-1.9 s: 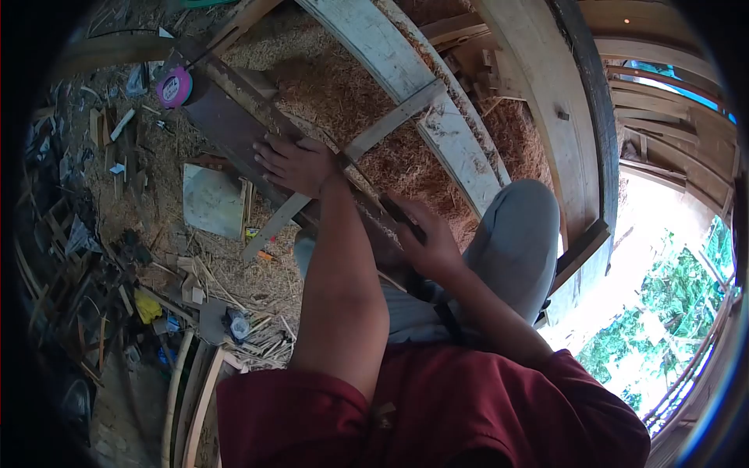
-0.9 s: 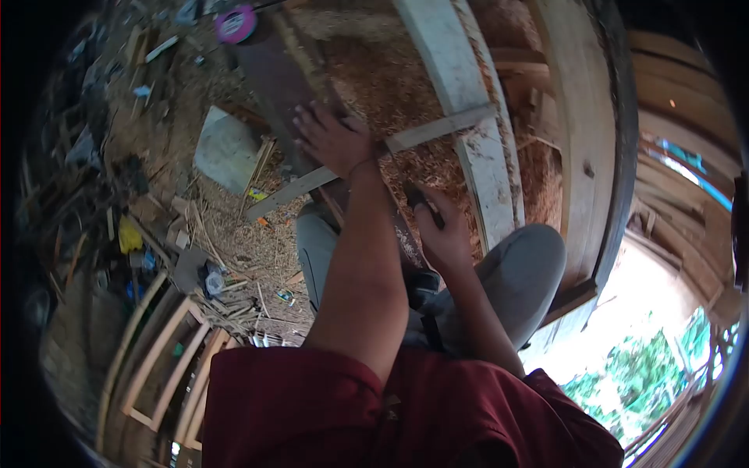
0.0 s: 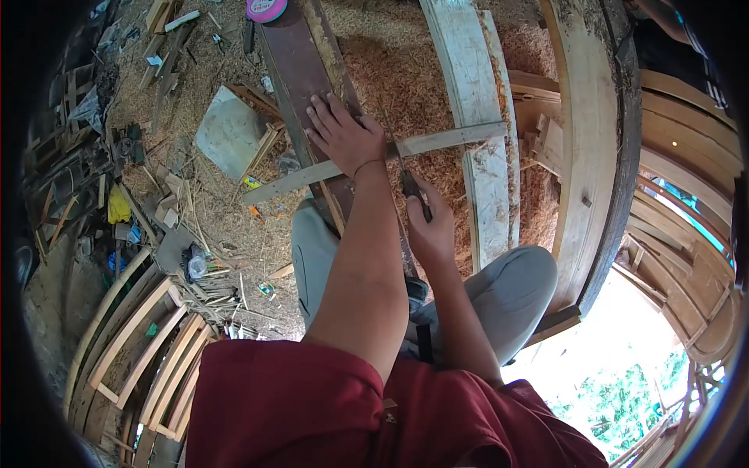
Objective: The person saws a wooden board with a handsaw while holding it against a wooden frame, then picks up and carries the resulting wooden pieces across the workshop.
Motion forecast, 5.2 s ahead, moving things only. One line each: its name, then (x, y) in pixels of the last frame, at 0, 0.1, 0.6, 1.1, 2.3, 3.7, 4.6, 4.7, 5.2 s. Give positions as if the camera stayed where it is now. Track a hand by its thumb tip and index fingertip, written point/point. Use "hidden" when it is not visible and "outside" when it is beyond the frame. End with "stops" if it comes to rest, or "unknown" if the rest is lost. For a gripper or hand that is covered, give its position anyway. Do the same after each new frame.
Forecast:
handsaw with dark handle: (400, 164) (405, 177) (412, 192) (409, 187) (402, 166) (396, 152) (367, 84) (365, 76) (378, 97)
thin pale wooden strip: (374, 154) (375, 154) (380, 153) (383, 152) (380, 151) (361, 160) (344, 99) (345, 94) (348, 86)
left hand: (359, 118)/(327, 94) (359, 118)/(327, 94) (358, 118)/(328, 94) (357, 116)/(329, 95) (357, 117)/(329, 93) (369, 117)/(334, 95) (319, 59)/(283, 50) (320, 54)/(282, 47) (325, 52)/(284, 46)
right hand: (413, 204)/(415, 181) (419, 217)/(421, 192) (426, 235)/(427, 209) (422, 232)/(425, 205) (414, 204)/(421, 177) (409, 188)/(414, 172) (386, 114)/(392, 99) (383, 107)/(389, 92) (400, 140)/(402, 112)

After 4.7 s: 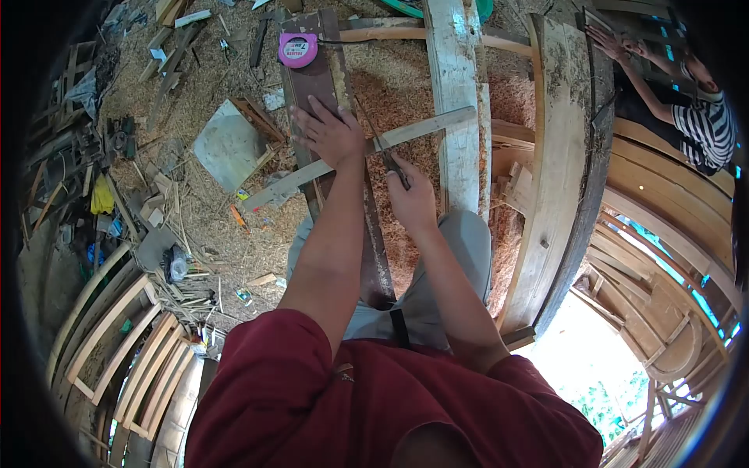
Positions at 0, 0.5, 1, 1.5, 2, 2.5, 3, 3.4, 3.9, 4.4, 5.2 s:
handsaw with dark handle: (379, 144) (388, 164) (398, 184) (385, 158) (394, 178) (395, 182) (386, 158) (390, 167) (402, 195) (387, 163) (388, 163)
right hand: (392, 175)/(396, 158) (402, 205)/(405, 180) (411, 219)/(412, 191) (403, 199)/(403, 175) (406, 217)/(406, 189) (413, 219)/(411, 192) (401, 195)/(403, 169) (406, 203)/(405, 181) (415, 227)/(416, 201) (404, 203)/(401, 177) (402, 210)/(405, 186)

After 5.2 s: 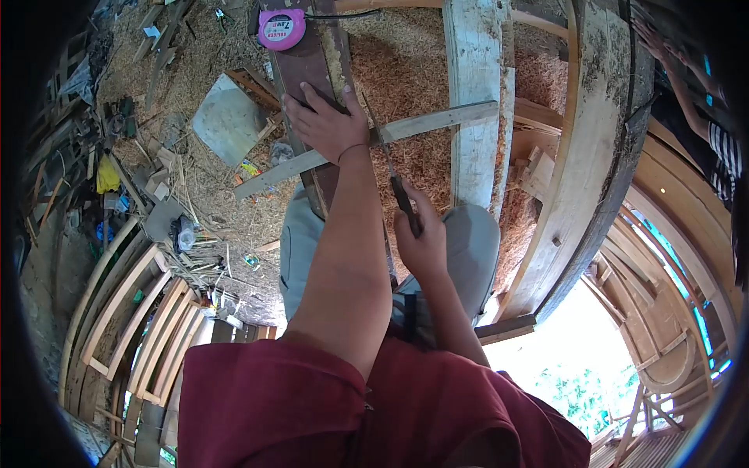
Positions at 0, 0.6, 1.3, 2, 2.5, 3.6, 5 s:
handsaw with dark handle: (389, 164) (385, 168) (390, 208) (381, 173) (385, 171) (434, 130) (428, 143)
left hand: (344, 89)/(300, 85) (350, 91)/(305, 83) (353, 93)/(307, 84) (354, 97)/(309, 81) (349, 95)/(309, 81) (343, 95)/(311, 81) (357, 113)/(351, 101)
right hand: (401, 219)/(406, 190) (391, 215)/(398, 186) (396, 259)/(403, 230) (378, 216)/(389, 193) (383, 188)/(391, 158) (411, 190)/(415, 188) (407, 195)/(413, 186)

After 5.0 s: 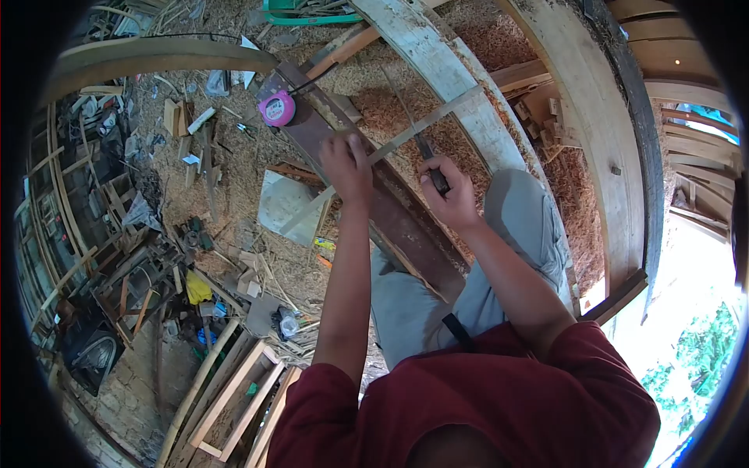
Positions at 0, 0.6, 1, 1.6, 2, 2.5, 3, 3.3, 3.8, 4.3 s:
handsaw with dark handle: (414, 129) (394, 135) (387, 153) (380, 147) (376, 144) (385, 145) (377, 145) (379, 143) (379, 144) (371, 140)
left hand: (356, 139)/(349, 133) (344, 124)/(309, 125) (344, 127)/(309, 124) stops
right hand: (424, 179)/(423, 169) (418, 176)/(418, 146) (414, 194)/(411, 160) (401, 178)/(402, 154) (395, 173)/(398, 151) (409, 176)/(410, 153) (402, 173)/(400, 151) (404, 169)/(403, 149) (402, 168)/(401, 151) (394, 167)/(395, 149)

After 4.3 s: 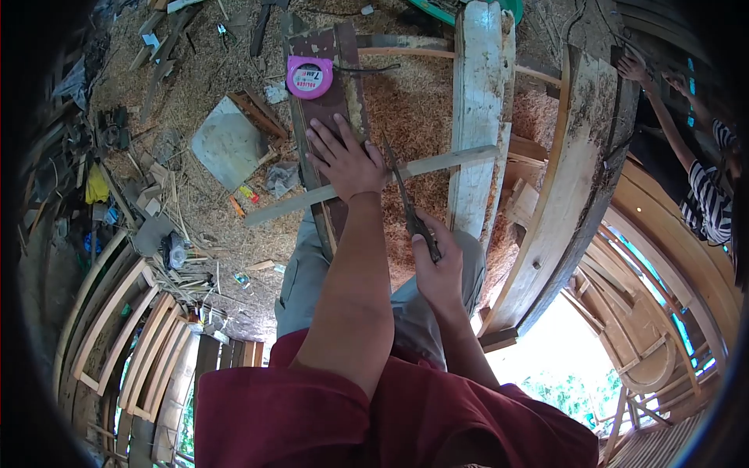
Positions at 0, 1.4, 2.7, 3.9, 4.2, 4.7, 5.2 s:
handsaw with dark handle: (404, 195) (405, 191) (406, 193) (405, 192) (405, 198) (403, 190) (405, 214)
left hand: (366, 140)/(336, 113) (366, 117)/(339, 95) unknown
right hand: (417, 241)/(420, 216) (412, 234)/(419, 206) (417, 238)/(421, 211) (412, 241)/(420, 210) (411, 246)/(419, 216) (405, 242)/(417, 211) (409, 257)/(416, 229)

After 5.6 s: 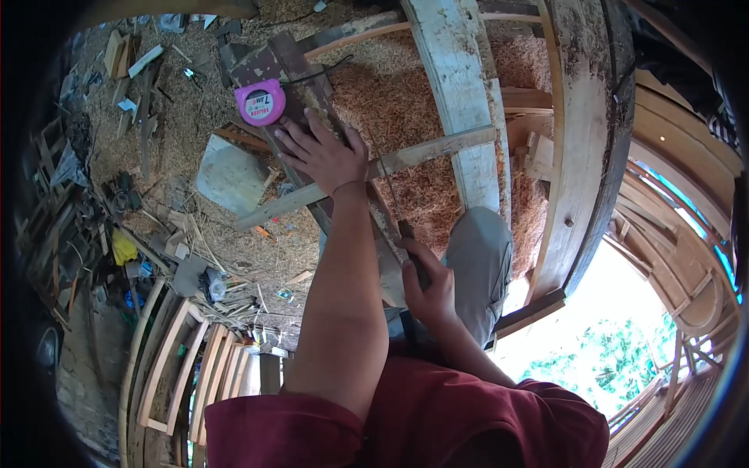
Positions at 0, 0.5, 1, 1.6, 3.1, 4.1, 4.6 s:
handsaw with dark handle: (397, 209) (390, 179) (404, 220) (392, 185) (391, 181) (403, 199) (413, 208)
left hand: (344, 127)/(306, 111) (344, 126)/(304, 109) (343, 125)/(304, 109) (344, 123)/(304, 109) (333, 128)/(291, 130) (332, 131)/(294, 128) unknown
right hand: (405, 257)/(402, 237) (401, 235)/(396, 212) (418, 275)/(411, 253) (394, 233)/(392, 212) (407, 217)/(397, 203) (426, 250)/(427, 213) (435, 260)/(433, 223)

